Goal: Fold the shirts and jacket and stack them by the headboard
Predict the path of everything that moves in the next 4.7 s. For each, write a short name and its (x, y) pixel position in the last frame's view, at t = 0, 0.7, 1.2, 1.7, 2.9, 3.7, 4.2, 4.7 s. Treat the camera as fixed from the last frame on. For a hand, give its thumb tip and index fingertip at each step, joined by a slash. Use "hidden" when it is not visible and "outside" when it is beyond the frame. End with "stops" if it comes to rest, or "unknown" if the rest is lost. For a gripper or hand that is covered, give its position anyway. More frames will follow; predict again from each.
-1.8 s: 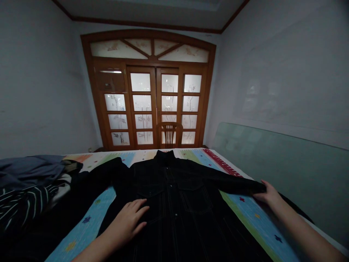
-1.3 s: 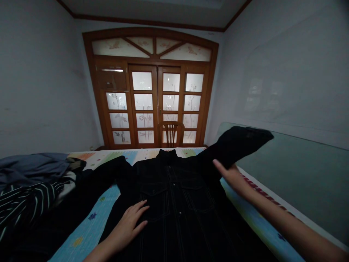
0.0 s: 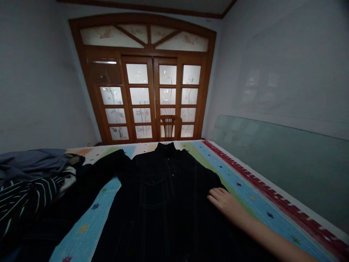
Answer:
black denim jacket: (169, 204) (170, 202) (169, 201) (170, 199) (169, 200) (168, 197) (171, 194) (171, 194)
right hand: (216, 198)/(208, 200) (209, 186)/(197, 180) (212, 174)/(205, 167) (214, 175)/(202, 166) (194, 170)/(194, 161) (197, 172)/(195, 167) stops

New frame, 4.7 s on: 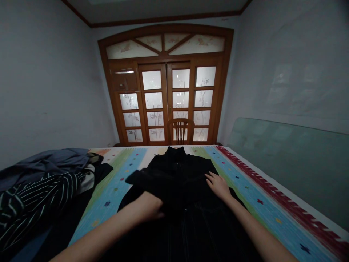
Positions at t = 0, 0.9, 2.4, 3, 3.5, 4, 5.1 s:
black denim jacket: (178, 201) (177, 201) (176, 206) (179, 203) (175, 196) (175, 191) (176, 199)
right hand: (207, 179)/(204, 175) (160, 239)/(148, 215) (257, 182)/(257, 173) (244, 214)/(240, 201) (239, 209)/(238, 205) (239, 194)/(234, 187) (239, 194)/(237, 189)

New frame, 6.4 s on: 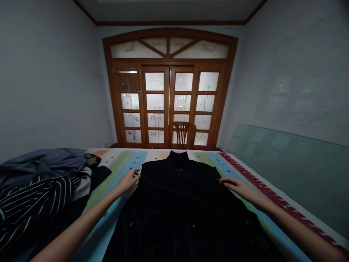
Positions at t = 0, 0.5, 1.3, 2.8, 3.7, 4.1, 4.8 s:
black denim jacket: (180, 205) (177, 192) (179, 189) (179, 201) (177, 198) stops
left hand: (139, 175)/(139, 171) (147, 167)/(149, 162) (143, 159)/(146, 160) (151, 172)/(148, 166) (148, 166)/(149, 161) (177, 189)/(177, 177) (164, 172)/(163, 162)
right hand: (223, 184)/(218, 182) (208, 166)/(203, 160) (217, 162)/(213, 162) (207, 173)/(212, 170) (193, 169)/(191, 160) (181, 194)/(177, 180) (198, 166)/(199, 164)

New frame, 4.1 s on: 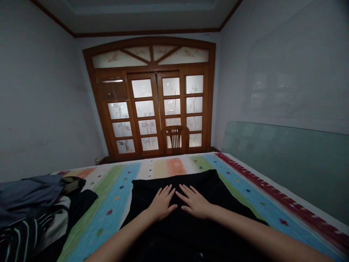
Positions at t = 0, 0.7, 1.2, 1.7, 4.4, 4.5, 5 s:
black denim jacket: (180, 215) (180, 215) (183, 220) (182, 221) hidden outside outside
left hand: (177, 205)/(176, 189) (160, 186)/(158, 174) (141, 186)/(139, 186) (139, 184)/(138, 182) unknown
right hand: (182, 210)/(176, 193) (196, 172)/(197, 170) (207, 181)/(209, 176) (207, 168)/(213, 174) unknown

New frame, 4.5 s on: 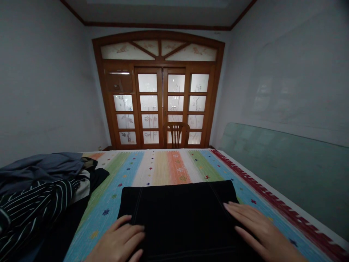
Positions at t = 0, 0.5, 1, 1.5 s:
left hand: (137, 257)/(147, 240) (173, 205)/(167, 191) (140, 202)/(137, 189) (137, 206)/(134, 188)
right hand: (238, 231)/(225, 211) (176, 205)/(176, 193) (211, 195)/(210, 183) (217, 210)/(213, 193)

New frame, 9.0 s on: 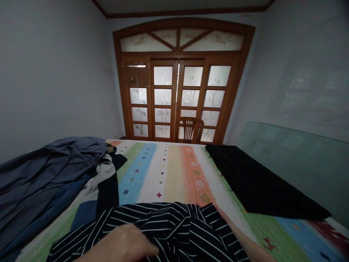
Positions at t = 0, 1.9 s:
black shirt with white stripes: (161, 231) (228, 231)
left hand: (144, 261)/(155, 247) (176, 184)/(177, 190)
right hand: (206, 221)/(193, 210) (253, 205)/(250, 209)

